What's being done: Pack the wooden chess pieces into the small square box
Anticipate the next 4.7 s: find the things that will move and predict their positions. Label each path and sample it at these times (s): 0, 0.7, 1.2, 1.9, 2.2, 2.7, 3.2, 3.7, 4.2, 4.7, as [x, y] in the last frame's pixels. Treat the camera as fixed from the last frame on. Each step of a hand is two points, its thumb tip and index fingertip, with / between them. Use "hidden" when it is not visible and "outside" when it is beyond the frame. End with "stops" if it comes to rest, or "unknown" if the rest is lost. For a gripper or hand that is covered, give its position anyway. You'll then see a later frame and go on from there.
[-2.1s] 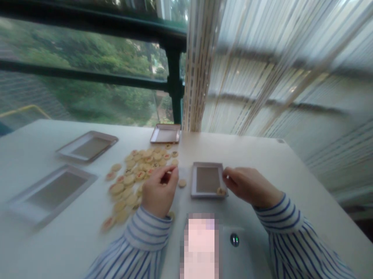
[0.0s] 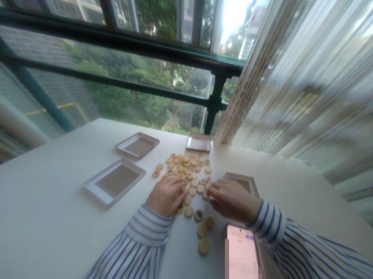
round wooden chess piece with black character: hidden hidden [189, 182] [190, 183] [192, 185] [194, 186] [199, 195] [199, 201] stops
left hand: [185, 192]/[187, 185] [185, 190]/[188, 186] [187, 186]/[190, 179] [187, 182]/[190, 182] [189, 183]/[192, 184] [190, 184]/[193, 187] [182, 177]/[183, 176] [182, 179]/[183, 177] [183, 179]/[183, 177] [186, 182]/[185, 179]
right hand: [213, 201]/[211, 199] [212, 200]/[212, 198] [212, 198]/[211, 197] [204, 193]/[200, 185] [198, 195]/[195, 182] [195, 194]/[194, 187] [200, 200]/[201, 198] [199, 203]/[202, 201] [205, 211]/[201, 205] [209, 248]/[207, 241]

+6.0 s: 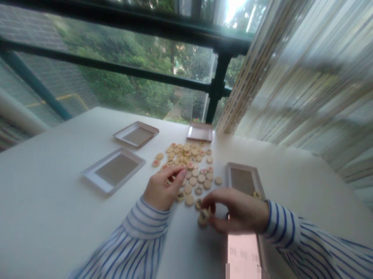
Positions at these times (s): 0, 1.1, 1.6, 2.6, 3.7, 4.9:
round wooden chess piece with black character: [203, 219] [208, 197] [208, 196] [208, 189] [251, 184] [248, 188]
left hand: [186, 173]/[187, 169] [203, 196]/[204, 185] [206, 203]/[207, 188] [206, 197]/[204, 185] [251, 190]/[246, 181] [246, 195]/[243, 185]
right hand: [214, 226]/[203, 212] [215, 206]/[207, 194] [215, 206]/[208, 194] [245, 192]/[240, 184] [264, 188]/[260, 184] [254, 199]/[250, 184]

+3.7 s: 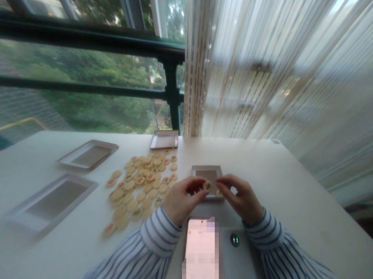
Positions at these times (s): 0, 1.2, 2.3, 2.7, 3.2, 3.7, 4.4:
round wooden chess piece with black character: [207, 186] [205, 192] stops
left hand: [207, 192]/[206, 183] [205, 198]/[205, 188] [204, 199]/[206, 190] [203, 198]/[206, 188] [202, 197]/[206, 188] [202, 197]/[204, 191] [201, 195]/[203, 188]
right hand: [219, 187]/[216, 184] [211, 200]/[205, 186] [208, 202]/[207, 192] [209, 201]/[206, 192] stops

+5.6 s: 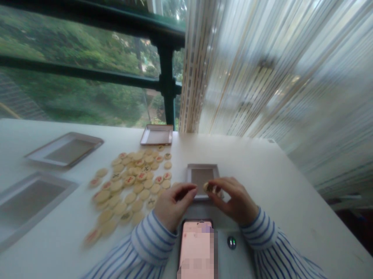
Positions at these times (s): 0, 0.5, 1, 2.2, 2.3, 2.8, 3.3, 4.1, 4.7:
left hand: [195, 192]/[197, 189] [189, 189]/[190, 185] [186, 192]/[189, 185] [187, 191]/[190, 188] stops
right hand: [211, 197]/[208, 185] [214, 189]/[211, 186] [211, 192]/[212, 191] [210, 193]/[211, 192] stops

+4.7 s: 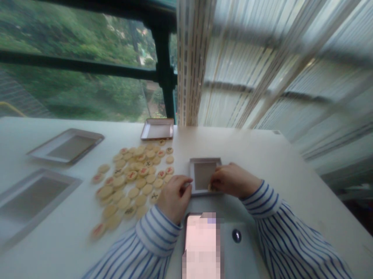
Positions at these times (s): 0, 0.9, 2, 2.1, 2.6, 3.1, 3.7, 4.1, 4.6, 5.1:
round wooden chess piece with red character: hidden hidden hidden hidden [164, 218] [164, 218] [163, 218] [164, 204] [158, 198] [158, 202]
left hand: [190, 186]/[193, 182] [190, 186]/[193, 182] [183, 177]/[183, 173] [179, 174]/[178, 170] [146, 197]/[148, 187] [145, 235]/[149, 222] [144, 191]/[149, 182] [142, 197]/[148, 189] [154, 212]/[156, 194] [159, 210]/[160, 196]
right hand: [215, 185]/[213, 187] [225, 172]/[230, 177] [222, 168]/[228, 174] [221, 169]/[225, 174] [201, 196]/[200, 195] [175, 223]/[173, 217] [170, 218]/[170, 215] [169, 208]/[167, 207] [159, 206]/[164, 204] [156, 203]/[161, 203]

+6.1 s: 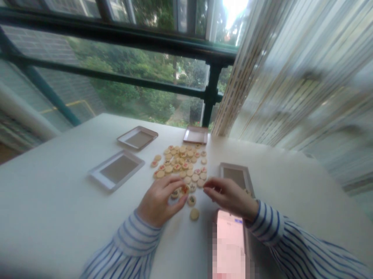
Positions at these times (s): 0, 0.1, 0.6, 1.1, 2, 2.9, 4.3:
round wooden chess piece with red character: [185, 190] [180, 193] [173, 205] [172, 205] [173, 206] hidden hidden
round wooden chess piece: [195, 215] [195, 215] [195, 215] [195, 215] [197, 204] [201, 184] [202, 186]
left hand: [184, 195]/[186, 185] [180, 197]/[182, 188] [172, 206]/[173, 200] [173, 206]/[172, 201] [172, 196]/[174, 187] [196, 193]/[198, 179] [202, 192]/[204, 182]
right hand: [206, 191]/[203, 193] [206, 193]/[204, 194] [203, 202]/[201, 202] [197, 216]/[198, 211] [200, 209]/[198, 208] [201, 185]/[201, 188] [219, 178]/[215, 179]

